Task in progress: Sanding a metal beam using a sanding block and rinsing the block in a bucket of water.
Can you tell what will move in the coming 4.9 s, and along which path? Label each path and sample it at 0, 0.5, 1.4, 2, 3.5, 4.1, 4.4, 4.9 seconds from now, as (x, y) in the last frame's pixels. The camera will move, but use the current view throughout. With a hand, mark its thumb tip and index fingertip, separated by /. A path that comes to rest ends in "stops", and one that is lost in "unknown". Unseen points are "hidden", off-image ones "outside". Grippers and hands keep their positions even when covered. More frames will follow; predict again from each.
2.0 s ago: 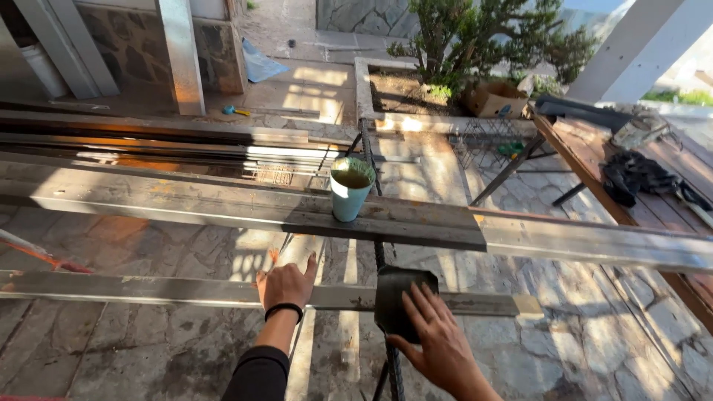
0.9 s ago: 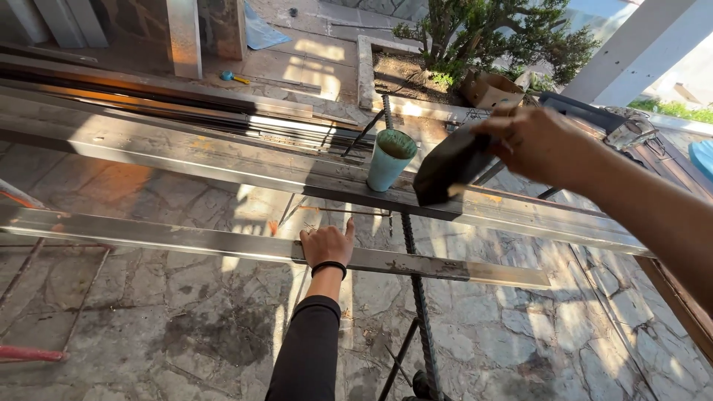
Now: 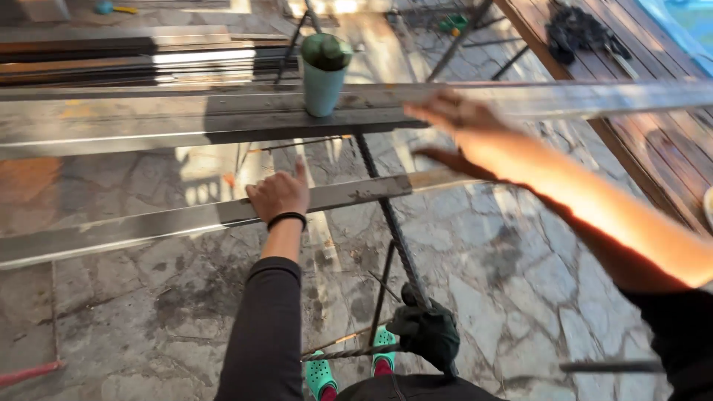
dark green cloth rag: (426, 330) (431, 333) (495, 161) (399, 182) outside outside outside outside
left hand: (302, 160)/(288, 190) (302, 158)/(286, 189) (302, 160)/(289, 190) (303, 160)/(286, 190) (424, 197)/(422, 193) outside outside outside
right hand: (414, 150)/(406, 107) (439, 332)/(438, 305) (483, 146)/(504, 146) (323, 189)/(341, 158) outside outside outside outside

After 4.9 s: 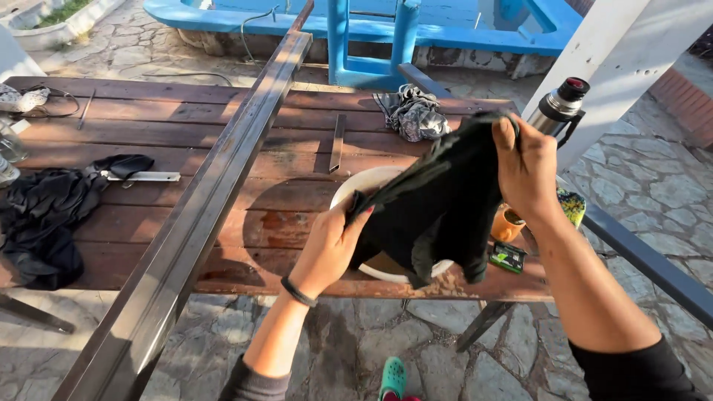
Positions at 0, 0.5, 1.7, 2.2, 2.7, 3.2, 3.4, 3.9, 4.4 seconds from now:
dark green cloth rag: (435, 203) (424, 173) (388, 239) (391, 221) (408, 129) (387, 227) (385, 228) (396, 158) (397, 156)
left hand: (375, 210)/(383, 194) (456, 130)/(440, 106) (383, 253)/(381, 241) (378, 189)/(372, 196) (374, 104)/(377, 114) (369, 243)/(377, 229) (371, 241)/(376, 228) (375, 125)/(367, 146) (371, 121)/(364, 133)
right hand: (505, 120)/(497, 150) (428, 116)/(441, 117) (398, 240)/(386, 221) (423, 224)/(428, 226) (459, 100)/(440, 93) (402, 238)/(389, 216) (392, 235)/(386, 216) (435, 135)/(428, 138) (447, 133)/(428, 125)

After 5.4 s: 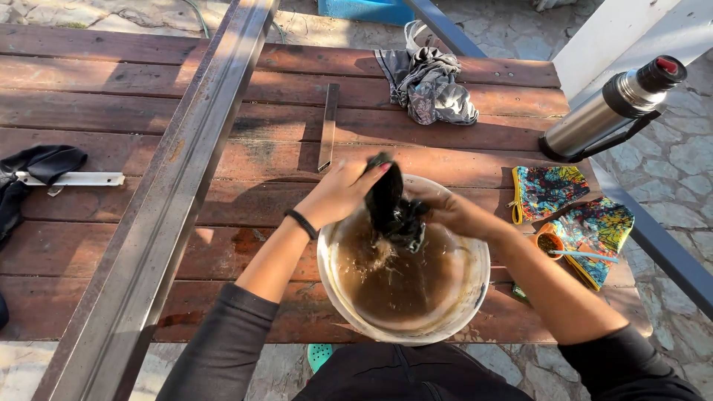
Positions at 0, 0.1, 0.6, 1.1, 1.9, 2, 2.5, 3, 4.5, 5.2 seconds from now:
dark green cloth rag: (393, 207) (400, 195) (428, 164) (409, 231) (408, 206) (406, 209) (383, 223) (404, 230) (431, 240) (422, 242)
left hand: (385, 170)/(369, 194) (422, 154)/(420, 140) (429, 236)/(410, 220) (399, 234)/(396, 216) (420, 247)/(411, 233) (410, 241)/(409, 238) (399, 233)/(396, 234) (436, 255)/(417, 208) (437, 281)/(431, 271) (448, 264)/(416, 253)
right hand: (411, 214)/(395, 197) (426, 191)/(407, 173) (465, 147)/(455, 149) (445, 260)/(454, 233) (435, 194)/(426, 162) (432, 190)/(425, 162) (427, 237)/(415, 199) (417, 237)/(394, 195) (436, 244)/(420, 252) (426, 222)/(419, 219)

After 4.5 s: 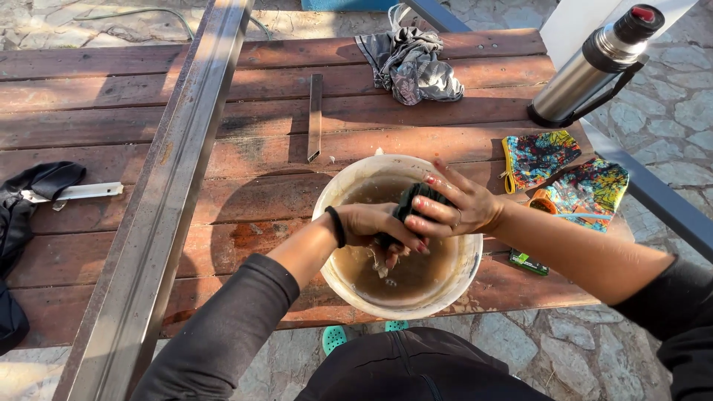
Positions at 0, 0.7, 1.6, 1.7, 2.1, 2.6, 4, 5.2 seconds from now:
dark green cloth rag: (414, 212) (411, 217) (396, 208) (400, 192) (417, 200) (383, 202) (375, 180) (273, 286)
left hand: (423, 251)/(419, 242) (439, 236)/(409, 230) (411, 221)/(392, 231) (416, 214)/(388, 220) (431, 239)/(404, 231) (399, 220)/(386, 227) (380, 205)/(361, 194) (228, 293)/(230, 286)
right hand: (420, 216)/(403, 224) (411, 196)/(404, 194) (423, 212)/(394, 189) (407, 204)/(402, 167) (438, 138)/(378, 140) (363, 162)/(371, 184) (418, 141)/(414, 119) (375, 306)/(358, 298)

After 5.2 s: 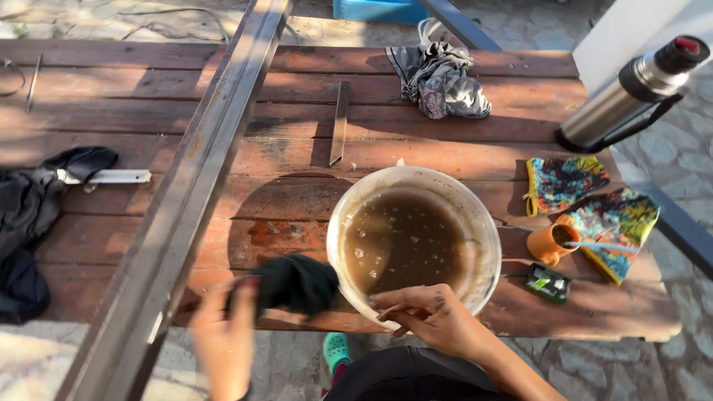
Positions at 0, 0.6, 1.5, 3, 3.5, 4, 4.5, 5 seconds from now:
dark green cloth rag: (290, 285) (451, 374) outside hidden hidden hidden outside outside
left hand: (246, 287)/(248, 280) outside outside unknown
right hand: (389, 314)/(373, 305) (450, 322)/(425, 335) outside unknown

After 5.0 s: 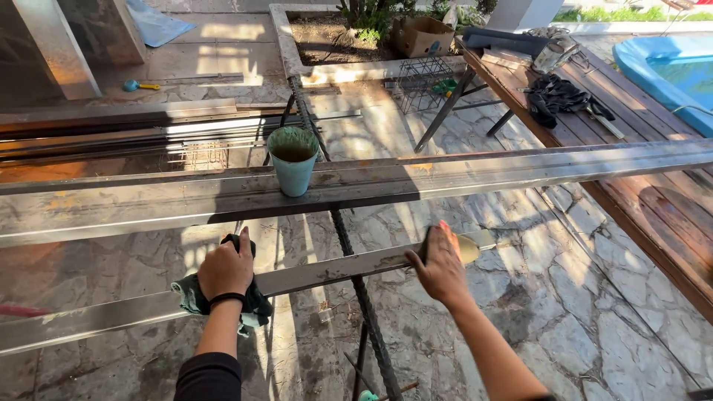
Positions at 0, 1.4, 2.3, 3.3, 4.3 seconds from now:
dark sandpaper sheet: (448, 247) (427, 253) (432, 277) (476, 240) (400, 263)
left hand: (246, 232)/(237, 260) (228, 239)/(227, 273) stops
right hand: (395, 258)/(424, 230) (378, 280)/(400, 235) (384, 297)/(409, 249) (432, 242)/(465, 223) (346, 280)/(382, 236)

